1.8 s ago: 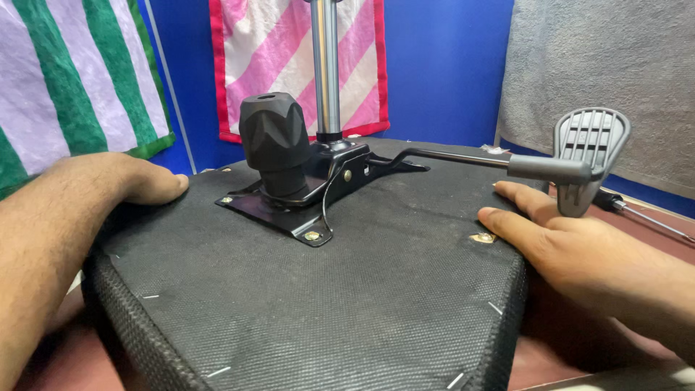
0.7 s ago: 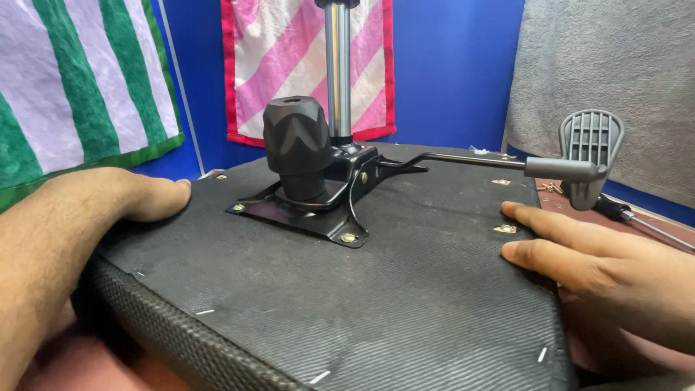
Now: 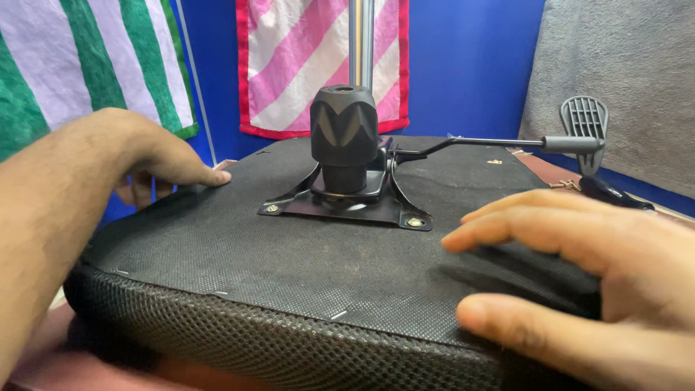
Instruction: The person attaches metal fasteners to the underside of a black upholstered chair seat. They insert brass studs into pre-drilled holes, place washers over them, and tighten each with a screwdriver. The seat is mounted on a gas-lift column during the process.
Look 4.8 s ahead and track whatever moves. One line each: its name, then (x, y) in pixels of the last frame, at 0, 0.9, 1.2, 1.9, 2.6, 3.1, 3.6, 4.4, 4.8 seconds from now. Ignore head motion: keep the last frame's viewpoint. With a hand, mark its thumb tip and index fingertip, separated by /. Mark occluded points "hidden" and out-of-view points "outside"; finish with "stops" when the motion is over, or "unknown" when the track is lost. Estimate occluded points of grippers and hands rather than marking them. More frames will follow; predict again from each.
black upholstered chair seat with gas-lift column: (353, 217) (372, 211) (364, 209) (367, 213) (363, 208) (384, 209) (381, 206) (378, 207) (371, 215)
left hand: (230, 178)/(180, 186) (240, 179)/(227, 212) (253, 169)/(238, 204) (229, 169)/(220, 194) (256, 144)/(235, 150) (239, 151)/(225, 161) (218, 151)/(216, 170) (209, 157)/(190, 169) (196, 173)/(172, 182)
right hand: (483, 315)/(467, 242) (550, 344)/(512, 259) (510, 277)/(500, 243) (499, 284)/(489, 261) (459, 234)/(480, 246) (546, 212)/(543, 227) (578, 245)/(619, 239) (567, 240)/(593, 216) (557, 250)/(567, 225)

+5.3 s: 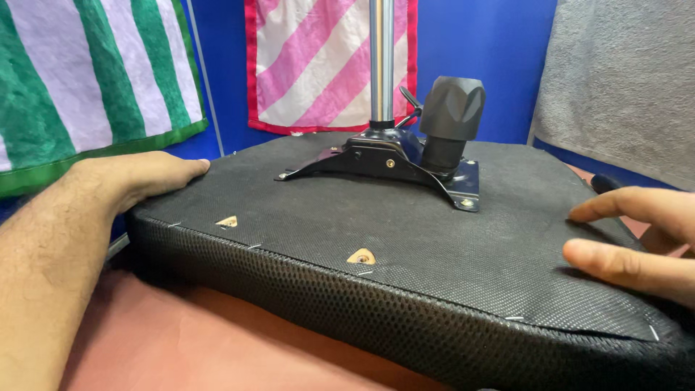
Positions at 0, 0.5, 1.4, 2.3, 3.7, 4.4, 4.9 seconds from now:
black upholstered chair seat with gas-lift column: (389, 206) (396, 215) (417, 218) stops
small metal washer: hidden hidden hidden hidden (567, 220) (529, 248) (525, 250)
left hand: (205, 166)/(193, 189) (215, 173)/(198, 191) (238, 175)/(208, 202) (429, 148)/(396, 151) (440, 199)/(407, 199) (479, 250)/(487, 244) (480, 248)/(506, 246)
right hand: (572, 247)/(589, 225) (596, 223)/(596, 211) (632, 216)/(631, 210) (613, 200)/(617, 186) (580, 211)/(567, 190) (540, 237)/(525, 219) (608, 178)/(602, 163)

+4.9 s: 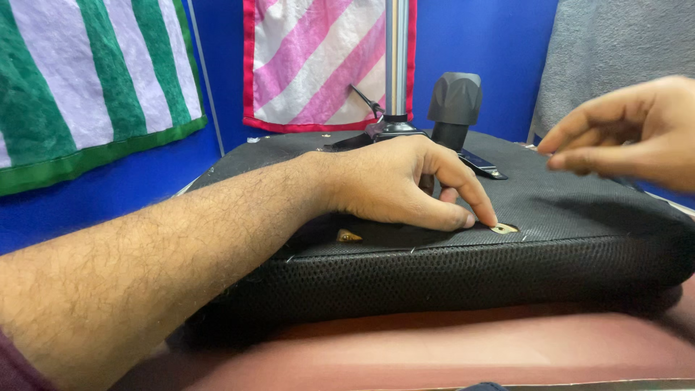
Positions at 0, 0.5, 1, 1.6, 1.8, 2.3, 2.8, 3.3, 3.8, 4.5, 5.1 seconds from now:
brass bolt: hidden hidden (547, 121) (504, 216) stops
pair of brass bolts: hidden hidden hidden hidden hidden hidden hidden hidden (485, 120) (448, 180) (448, 180)
left hand: (464, 229)/(486, 227) (463, 231)/(490, 231) (463, 230)/(492, 230) (459, 231)/(486, 231) (462, 232)/(483, 228) (462, 229)/(477, 224) (458, 230)/(473, 226) (459, 229)/(472, 224) (426, 185)/(410, 181) (420, 192)/(408, 179) (422, 190)/(410, 179)
right hand: (564, 162)/(558, 150) (567, 185)/(565, 174) (568, 123)/(552, 112) (519, 219)/(512, 197) (516, 220)/(509, 198) (570, 138)/(568, 133) (556, 179)/(554, 169) (564, 188)/(555, 173) (500, 128)/(495, 123) (596, 191)/(596, 179) (578, 194)/(578, 184)

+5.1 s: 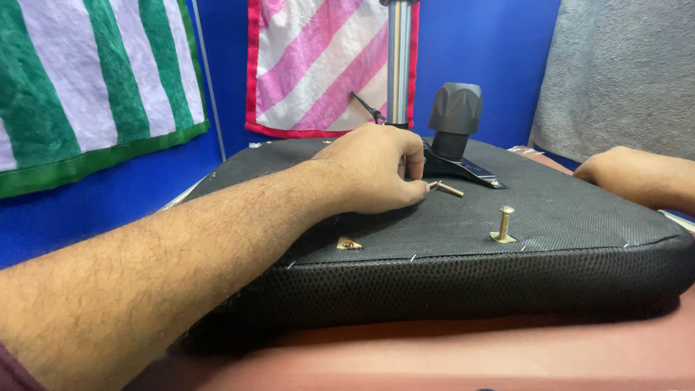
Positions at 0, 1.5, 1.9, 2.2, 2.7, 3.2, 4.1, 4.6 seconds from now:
small metal washer: hidden hidden hidden (504, 179) (474, 194) stops
black-handled screwdriver: (630, 194) (630, 194) (630, 194) (630, 194) (630, 194) (609, 142) (535, 73) (536, 117)
left hand: (419, 197)/(407, 187) (421, 191)/(409, 185) (423, 191)/(411, 187) (426, 188)/(412, 183) (430, 186)/(413, 182) (429, 190)/(414, 187) (499, 119)/(497, 123) (520, 214)/(533, 211)
right hand: (576, 201)/(576, 191) (616, 245)/(605, 239) (648, 211)/(626, 194) (520, 184)/(521, 166) (634, 191)/(649, 188) (621, 180)/(631, 186) (529, 143)/(494, 138) (566, 166)/(553, 158)

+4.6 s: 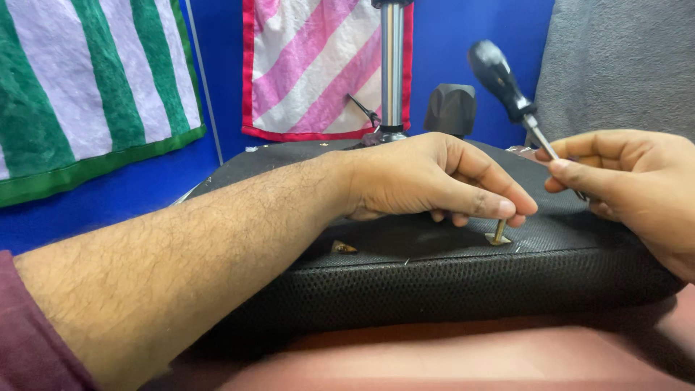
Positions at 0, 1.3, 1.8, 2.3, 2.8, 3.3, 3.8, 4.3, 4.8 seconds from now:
brass bolt: (501, 227) hidden (503, 227) (492, 228) (496, 227) (492, 220) (490, 212) (500, 225) (502, 223)
black-handled screwdriver: (528, 118) hidden (518, 183) stops
left hand: (512, 215)/(526, 211) (512, 235)/(494, 190) (515, 206)/(488, 191) (510, 150)/(478, 197) (510, 215)/(500, 211) (492, 195)/(441, 216) (471, 239)/(414, 214) (474, 166)/(451, 176) (505, 183)/(499, 188)
right hand: (560, 166)/(547, 158) (493, 206)/(482, 192) (519, 220)/(509, 214) (500, 220)/(494, 208) (510, 228)/(508, 182) (490, 232)/(498, 201) (496, 220)/(495, 202) (500, 224)/(492, 205) (507, 222)/(518, 200)

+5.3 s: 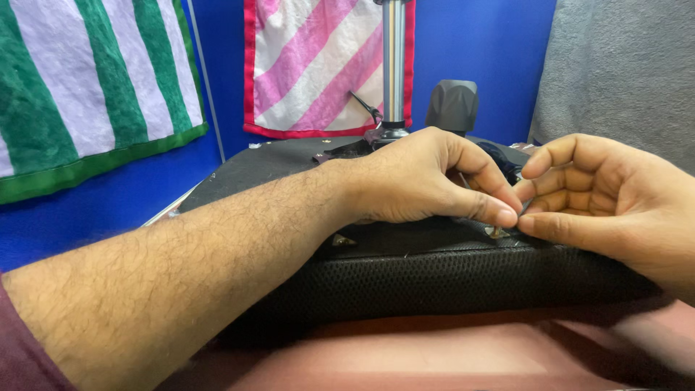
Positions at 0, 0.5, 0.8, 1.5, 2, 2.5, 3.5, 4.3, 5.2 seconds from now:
left hand: (507, 221)/(507, 208) (517, 223)/(490, 206) (507, 212)/(510, 206) (503, 210)/(508, 200) (514, 213)/(497, 202) (522, 209)/(516, 184) (511, 209)/(512, 189) (512, 215)/(503, 202) (503, 197)/(504, 187)
right hand: (531, 221)/(524, 180) (504, 217)/(511, 184) (507, 219)/(506, 180) (511, 217)/(507, 170) (500, 214)/(509, 171) (499, 223)/(509, 174) (503, 222)/(503, 166) (496, 224)/(508, 172) (505, 224)/(510, 177)

